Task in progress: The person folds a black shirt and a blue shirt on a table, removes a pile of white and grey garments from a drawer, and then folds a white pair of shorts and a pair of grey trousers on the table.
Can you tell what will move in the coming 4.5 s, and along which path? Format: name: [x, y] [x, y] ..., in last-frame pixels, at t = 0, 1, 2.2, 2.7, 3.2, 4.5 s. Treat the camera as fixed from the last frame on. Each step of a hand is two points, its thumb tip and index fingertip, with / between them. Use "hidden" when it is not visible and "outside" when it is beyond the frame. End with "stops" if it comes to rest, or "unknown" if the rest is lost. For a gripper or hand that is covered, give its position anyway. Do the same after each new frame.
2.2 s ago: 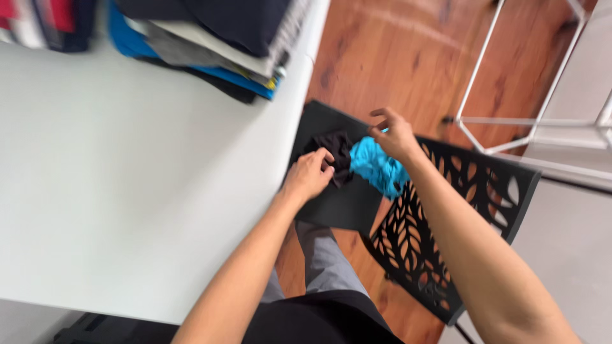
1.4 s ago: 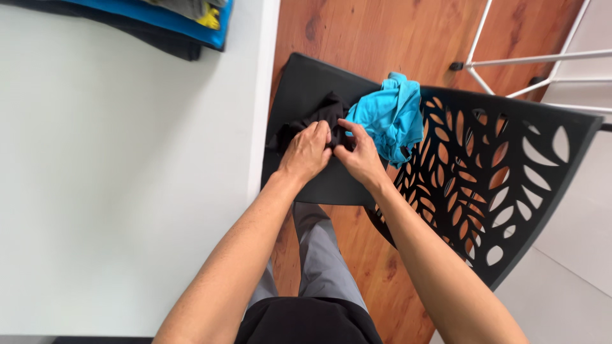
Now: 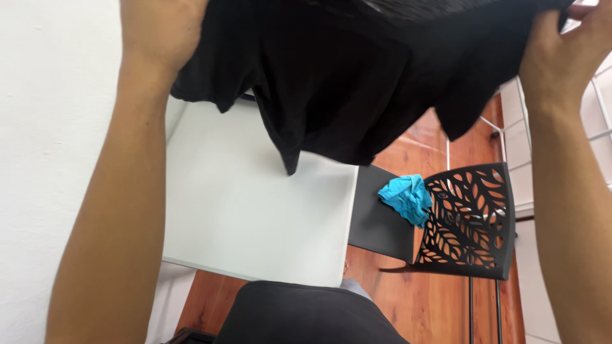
black shirt: [349, 76] [390, 118] [278, 179] [278, 178] [273, 173] [276, 173]
right hand: [548, 26]/[564, 12] outside [215, 128]/[216, 111] [350, 187]/[359, 166] [367, 214]/[377, 222] [369, 203]/[372, 205]

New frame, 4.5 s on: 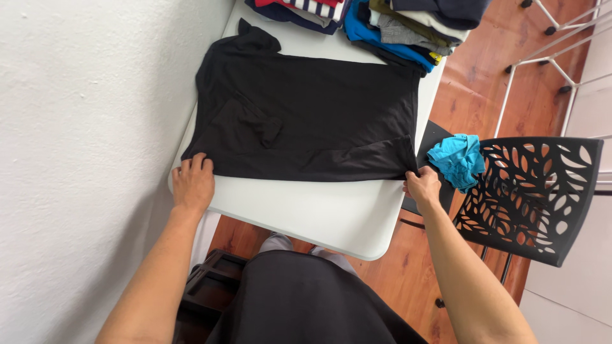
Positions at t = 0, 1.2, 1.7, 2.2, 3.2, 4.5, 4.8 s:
black shirt: [306, 117] [310, 123] [311, 125] [308, 128] [311, 143] [310, 153] [307, 163]
left hand: [206, 172]/[210, 161] [255, 132]/[268, 117] [270, 131]/[276, 113] [202, 168]/[205, 160] [262, 74]/[276, 48] [230, 150]/[227, 139] [224, 170]/[219, 151]
right hand: [407, 173]/[409, 175] [404, 159]/[409, 156] [400, 166]/[415, 159] [402, 193]/[408, 192] [402, 133]/[407, 112] [420, 171]/[421, 163] [418, 184]/[420, 173]

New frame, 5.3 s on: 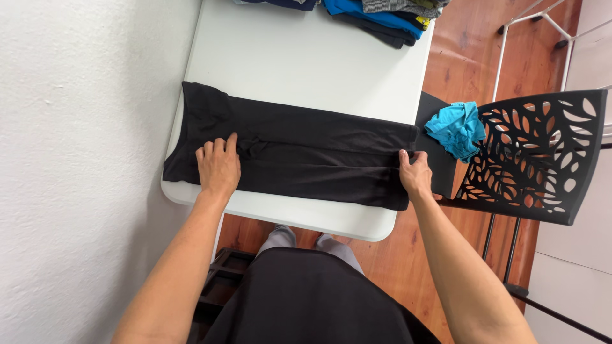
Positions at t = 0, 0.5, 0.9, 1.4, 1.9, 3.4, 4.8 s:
black shirt: [295, 151] [286, 153] [262, 152] [263, 157] [303, 157] [292, 142] outside
left hand: [237, 158]/[235, 136] [254, 166]/[249, 156] [277, 148]/[280, 151] [285, 175]/[276, 159] [303, 176]/[303, 158] [279, 167]/[274, 170] outside
right hand: [401, 151]/[415, 154] [392, 142]/[401, 144] [299, 149]/[307, 144] [349, 158]/[360, 156] [384, 158]/[389, 156] [290, 207]/[287, 156] outside

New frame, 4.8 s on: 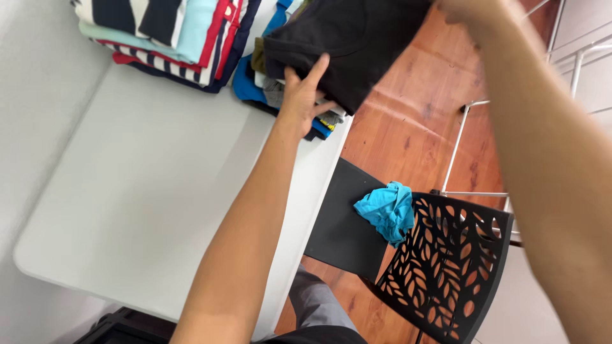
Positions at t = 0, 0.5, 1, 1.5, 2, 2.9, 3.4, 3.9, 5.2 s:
black shirt: [349, 43] [329, 63] stops
blue shirt: [387, 210] [387, 210] [394, 206] [391, 210] [417, 181] [420, 162] [373, 88] [323, 7] [312, 46]
left hand: [326, 64]/[307, 59] [334, 145]/[338, 152] [374, 216]/[377, 210] [379, 215]/[375, 208] [432, 190]/[430, 185] [463, 194]/[469, 127] [173, 1]/outside outside unknown
right hand: [414, 17]/outside [408, 116]/[418, 93] [400, 228]/[398, 220] [400, 234]/[403, 232] [405, 219]/[434, 186] unknown

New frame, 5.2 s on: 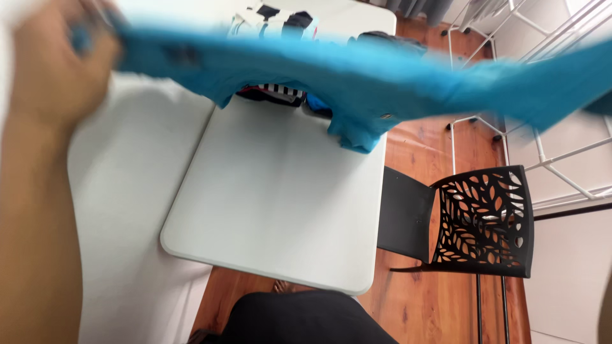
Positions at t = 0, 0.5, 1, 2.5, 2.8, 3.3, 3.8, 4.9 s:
blue shirt: [339, 84] [292, 181] [291, 186] [305, 187] [299, 184] [307, 189] [303, 193] [295, 185]
right hand: [542, 104]/[540, 99] [361, 262]/[361, 267] [370, 208]/[365, 208] [418, 247]/[419, 243] [406, 251]/[410, 263] [420, 253]/[415, 251] [412, 275]/[413, 272] [374, 153]/[387, 146]

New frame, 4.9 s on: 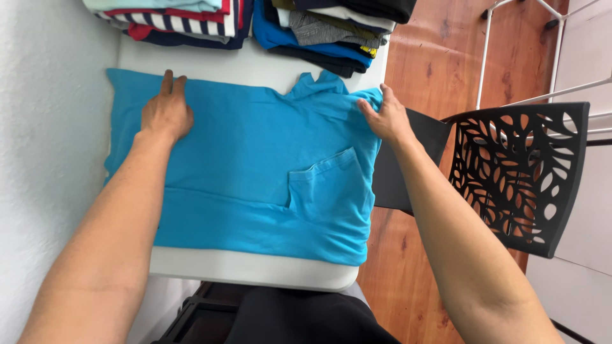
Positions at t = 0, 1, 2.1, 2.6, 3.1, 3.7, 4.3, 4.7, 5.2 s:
blue shirt: [249, 164] [264, 167] [253, 194] [258, 200] [260, 201] [264, 197] [266, 198] [266, 198] [261, 188]
left hand: [180, 110]/[179, 77] [174, 108]/[159, 97] [153, 135]/[137, 115] [148, 126]/[144, 115] [131, 119]/[122, 124] [242, 168]/[244, 154] [301, 214]/[303, 206] [297, 238]/[315, 231] [303, 246]/[300, 234]
right hand: [361, 102]/[383, 85] [383, 92]/[376, 89] [350, 201]/[340, 194] [404, 151]/[407, 148] [435, 163]/[436, 164] [431, 164]/[427, 168] [431, 170]/[428, 169] [423, 174]/[420, 171] [426, 166]/[420, 170]

